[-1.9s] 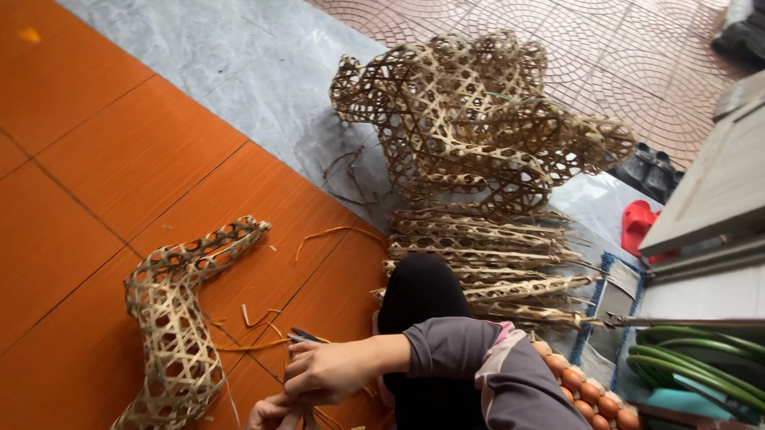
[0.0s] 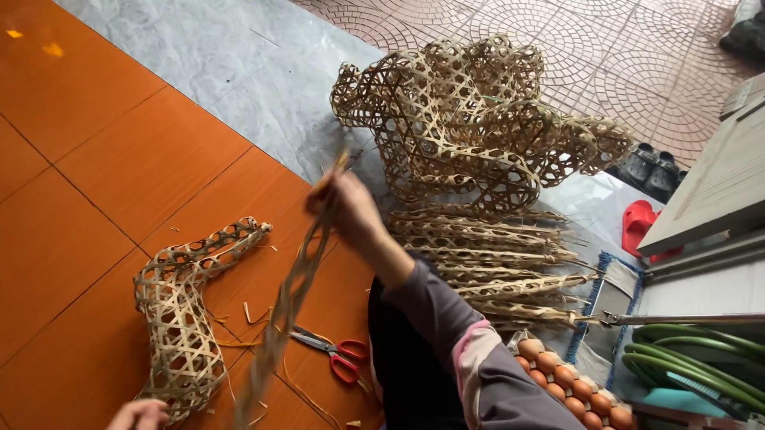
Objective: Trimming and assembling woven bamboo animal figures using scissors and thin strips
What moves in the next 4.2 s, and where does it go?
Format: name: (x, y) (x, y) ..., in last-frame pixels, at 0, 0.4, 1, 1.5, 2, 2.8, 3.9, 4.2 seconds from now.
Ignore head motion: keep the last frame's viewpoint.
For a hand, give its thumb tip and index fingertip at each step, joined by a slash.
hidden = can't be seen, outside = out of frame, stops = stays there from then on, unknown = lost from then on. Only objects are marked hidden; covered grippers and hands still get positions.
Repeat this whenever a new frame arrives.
woven bamboo horse body: (179, 328) (179, 328) (179, 328) (154, 363) (11, 362) (67, 289) (89, 300) (80, 290)
woven bamboo leg tube: (293, 293) (298, 214) (288, 195) (295, 197) (269, 239) (287, 316) (272, 317) (268, 318)
left hand: (155, 404)/(166, 405) (284, 359)/(287, 358) (223, 389)/(233, 379) (202, 391)/(222, 383) (81, 349)/(82, 368) (143, 327)/(101, 330) (164, 315)/(116, 332) (167, 318)/(101, 338)
right hand: (329, 171)/(323, 189) (289, 182)/(288, 190) (290, 159)/(292, 161) (303, 161)/(297, 159) (261, 210)/(248, 208) (192, 298)/(196, 300) (191, 298)/(200, 294) (194, 299)/(194, 304)

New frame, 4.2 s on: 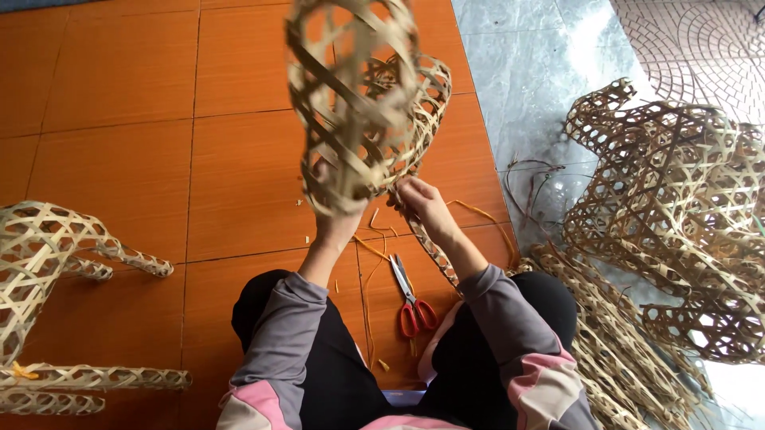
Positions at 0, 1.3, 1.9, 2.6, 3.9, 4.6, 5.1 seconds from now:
woven bamboo horse body: (382, 125) (373, 132) (374, 140) (384, 133) (364, 152) (352, 163) (343, 190)
woven bamboo leg tube: (433, 248) (421, 254) (406, 199) (428, 246) (474, 252) (397, 266) (383, 247)
left hand: (371, 185)/(332, 163) (373, 188)/(336, 168) (366, 188)/(330, 163) (345, 176)/(344, 158) (358, 202)/(323, 143) (350, 208)/(347, 203) (356, 199)/(350, 191)
right hand: (398, 188)/(393, 191) (393, 205)/(403, 186) (390, 202)/(412, 205) (404, 207)/(414, 174) (402, 220)/(399, 191) (371, 228)/(376, 219) (352, 225)/(363, 215)

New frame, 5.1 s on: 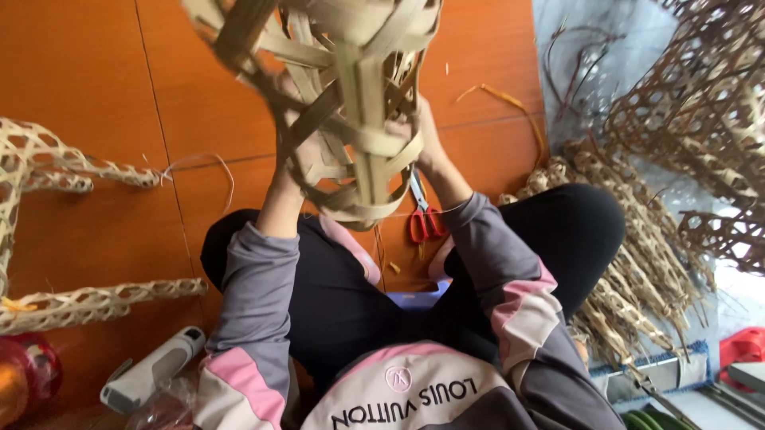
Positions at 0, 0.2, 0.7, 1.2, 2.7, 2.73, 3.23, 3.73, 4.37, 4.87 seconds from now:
woven bamboo horse body: (347, 78) (336, 81) (332, 48) (322, 59) (368, 64) (369, 64) (373, 65) (355, 39) (317, 28) (337, 30)
woven bamboo leg tube: (399, 152) (392, 142) (387, 103) (388, 180) (380, 163) (380, 163) (367, 173) (337, 151) (316, 141) (339, 161)
yellow tying strip: (379, 147) (379, 147) (379, 147) (379, 147) (379, 147) (379, 147) (379, 147) (379, 147) (374, 105) (502, 140)
left hand: (363, 89)/(354, 76) (354, 112)/(348, 100) (343, 99)/(339, 82) (337, 107)/(334, 89) (322, 123)/(316, 116) (326, 122)/(321, 119) (335, 118)/(332, 126) (337, 112)/(308, 117) (304, 102)/(282, 107) (330, 108)/(307, 113)
right hand: (361, 126)/(373, 113) (367, 112)/(372, 87) (384, 126)/(392, 110) (365, 154)/(366, 144) (353, 166)/(377, 156) (353, 166)/(375, 156) (344, 168)/(364, 153) (388, 138)/(385, 131) (387, 135)/(385, 134) outside

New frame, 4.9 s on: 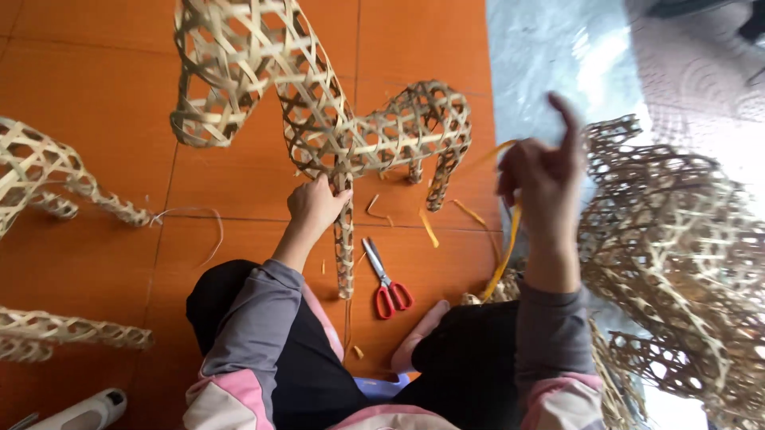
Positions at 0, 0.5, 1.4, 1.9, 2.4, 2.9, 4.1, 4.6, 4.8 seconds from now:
woven bamboo horse body: (368, 141) (360, 146) (370, 153) (378, 149) (388, 150) (388, 156) (408, 185) (401, 198) (398, 200)
woven bamboo leg tube: (344, 236) (360, 242) (397, 258) (404, 266) (399, 255) (401, 271) (407, 299) stops
yellow tying strip: (514, 221) (688, 110) (398, 188) (315, 159) (339, 172) (421, 216) (433, 205) hidden hidden
left hand: (349, 193)/(327, 193) (356, 191)/(333, 192) (347, 174)/(349, 203) (356, 170)/(362, 199) (357, 188)/(360, 198) (358, 188)/(364, 196) (366, 206)/(367, 219) (363, 225)/(363, 228) (361, 226)/(362, 229)
right hand: (523, 146)/(549, 105) (752, 127)/(752, 138) (447, 224)/(447, 218) (359, 182)/(360, 181) (387, 185)/(388, 182) (407, 211)/(407, 211) (384, 228)/(388, 221) (372, 239)/(381, 240) (375, 238)/(380, 241)

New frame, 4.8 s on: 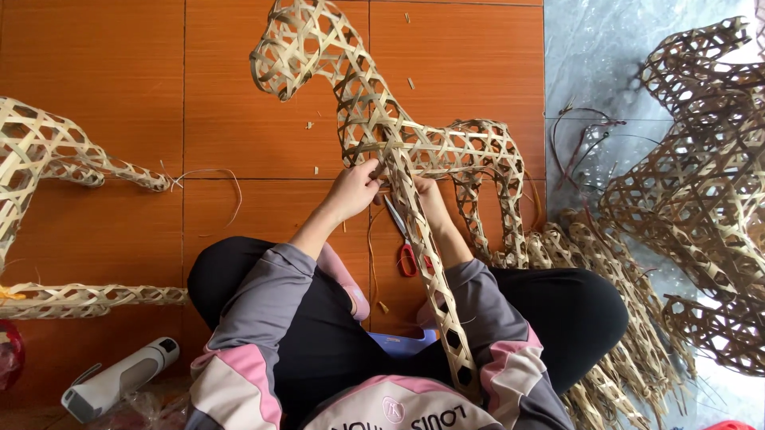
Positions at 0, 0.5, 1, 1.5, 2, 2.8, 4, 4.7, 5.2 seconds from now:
woven bamboo horse body: (418, 148) (417, 153) (419, 153) (421, 153) (423, 152) (423, 150) (426, 154) (417, 166) (411, 167)
woven bamboo leg tube: (428, 263) (426, 265) (421, 269) (421, 268) (421, 266) (419, 266) (424, 265) (414, 277) (407, 276)
yellow tying strip: hidden hidden hidden (424, 188) (423, 185) (422, 189) (375, 222) (363, 201) (356, 188)
left hand: (378, 181)/(379, 184) (380, 187)/(379, 193) (382, 188)/(380, 192) (380, 185)/(380, 189) (381, 185)/(379, 190) (381, 186)/(379, 190) (384, 180)/(388, 177) (374, 197)/(373, 200) (366, 195)/(362, 205)
right hand: (394, 193)/(399, 196) (391, 200)/(395, 200) (403, 226)/(397, 226) (434, 193)/(436, 195) (440, 190)/(441, 193) (432, 193)/(432, 193) (402, 194)/(400, 196) (381, 198)/(380, 196) (391, 201)/(393, 201)

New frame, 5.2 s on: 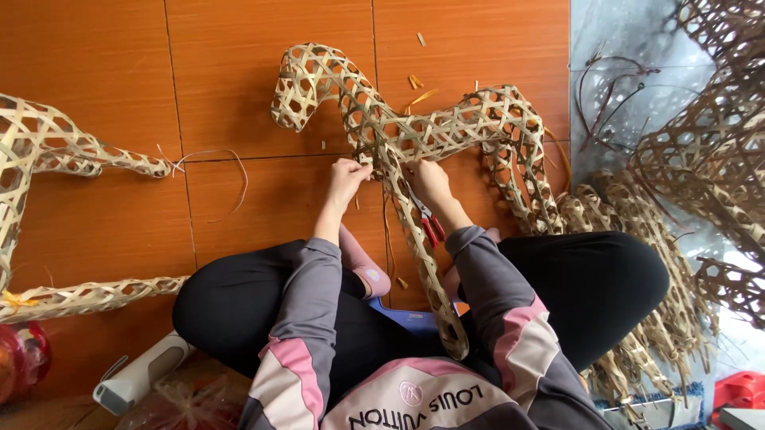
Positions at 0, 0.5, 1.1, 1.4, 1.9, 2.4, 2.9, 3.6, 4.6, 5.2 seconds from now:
woven bamboo horse body: (421, 135) (426, 128) (445, 117) (438, 121) (422, 129) (440, 121) (428, 131) (418, 141) (424, 128) (427, 131)
woven bamboo leg tube: (422, 251) (421, 241) (437, 240) (456, 249) (441, 242) (452, 243) (444, 247) (435, 245) (437, 249) (431, 250)
yellow tying strip: (363, 161) (394, 169) (443, 181) (408, 162) (412, 174) (398, 166) (400, 174) (392, 170) (434, 135) (400, 148)
left hand: (374, 168)/(370, 179) (380, 145)/(385, 156) (412, 144)/(410, 145) (407, 148)/(412, 137) (396, 149)/(396, 146) (383, 158)/(388, 158) (398, 149)/(393, 165) (390, 169)/(396, 168) (399, 162)/(399, 159) (390, 161)/(376, 134)
right hand: (401, 173)/(403, 173) (407, 171)/(407, 176) (404, 129)/(390, 115) (421, 149)/(410, 147) (417, 155)/(405, 145) (411, 153)/(402, 142) (416, 152)/(417, 162) (398, 178)/(397, 176) (405, 164)/(399, 139) (397, 165)/(398, 166)

